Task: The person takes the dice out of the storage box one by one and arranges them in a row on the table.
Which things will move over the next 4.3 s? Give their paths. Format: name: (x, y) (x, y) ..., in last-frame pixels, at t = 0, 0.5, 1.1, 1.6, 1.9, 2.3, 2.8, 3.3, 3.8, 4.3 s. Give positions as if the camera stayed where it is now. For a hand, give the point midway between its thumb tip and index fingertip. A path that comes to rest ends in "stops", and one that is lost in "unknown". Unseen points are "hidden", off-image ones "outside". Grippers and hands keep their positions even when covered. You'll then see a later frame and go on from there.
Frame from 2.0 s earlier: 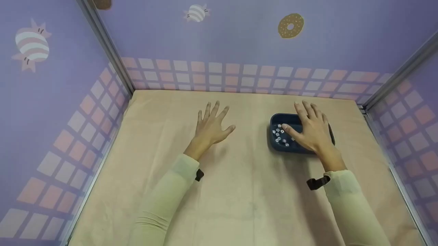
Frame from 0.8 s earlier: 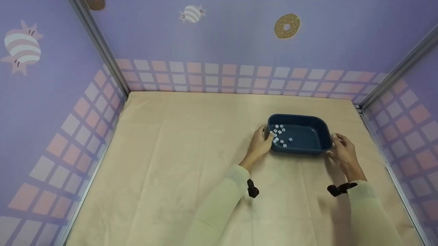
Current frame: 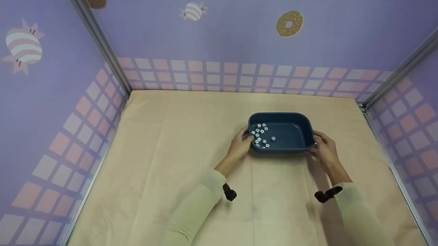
dark blue storage box: (281, 133) (273, 140) (285, 148) stops
small white die: (273, 138) (273, 138) (273, 138) (273, 138) (273, 138) (273, 138) (279, 149) (281, 155) (282, 155) (270, 141)
left hand: (248, 128) (240, 136) (252, 142) (254, 143) (253, 143) (266, 137) (281, 148) (280, 151) (278, 151) (267, 138)
right hand: (310, 131) (302, 139) (315, 148) (317, 143) (314, 136) stops

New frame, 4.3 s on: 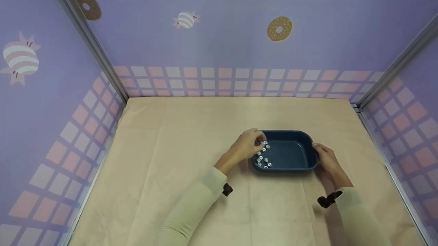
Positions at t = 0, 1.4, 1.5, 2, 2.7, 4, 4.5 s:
small white die: (262, 143) (238, 160) stops
small white die: (266, 160) (266, 160) (266, 160) (266, 160) hidden hidden (230, 155)
left hand: (262, 141) (236, 157) (236, 157) (242, 147) (270, 154) (260, 144) (233, 152)

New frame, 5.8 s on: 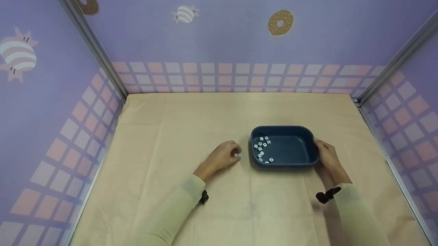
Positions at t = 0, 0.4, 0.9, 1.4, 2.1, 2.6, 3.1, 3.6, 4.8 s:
small white die: (271, 160) (271, 160) (271, 160) (271, 160) hidden hidden (273, 144) hidden (233, 156)
left hand: (238, 152) (249, 144) (265, 143) (274, 148) (274, 156) (274, 156) (273, 142) (237, 142) (234, 153)

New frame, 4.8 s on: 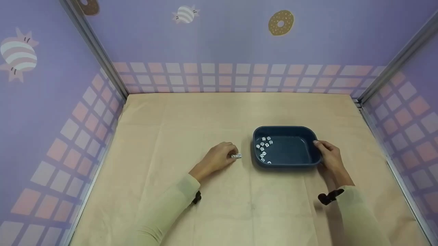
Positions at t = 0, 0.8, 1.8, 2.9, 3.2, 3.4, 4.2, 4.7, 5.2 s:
small white die: (267, 145) (267, 145) hidden (270, 144) (266, 136) (257, 135) (227, 153) stops
left hand: (234, 154) (254, 137) (270, 141) (270, 139) (264, 132) (256, 131) (226, 150) stops

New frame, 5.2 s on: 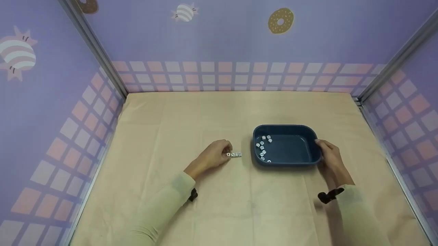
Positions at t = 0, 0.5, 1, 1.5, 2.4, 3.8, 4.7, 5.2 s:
left hand: (229, 151) (230, 151) (231, 151) (233, 151) (248, 139) (272, 137) (268, 139) (269, 139)

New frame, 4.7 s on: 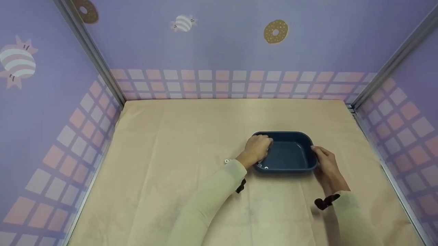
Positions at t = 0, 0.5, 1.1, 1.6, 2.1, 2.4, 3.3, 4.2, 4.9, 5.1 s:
small white die: hidden hidden (261, 140) (226, 151) (222, 161) stops
left hand: (265, 146) (266, 146) (259, 137) (226, 149) (223, 159) (224, 159) (243, 142) (267, 143) stops

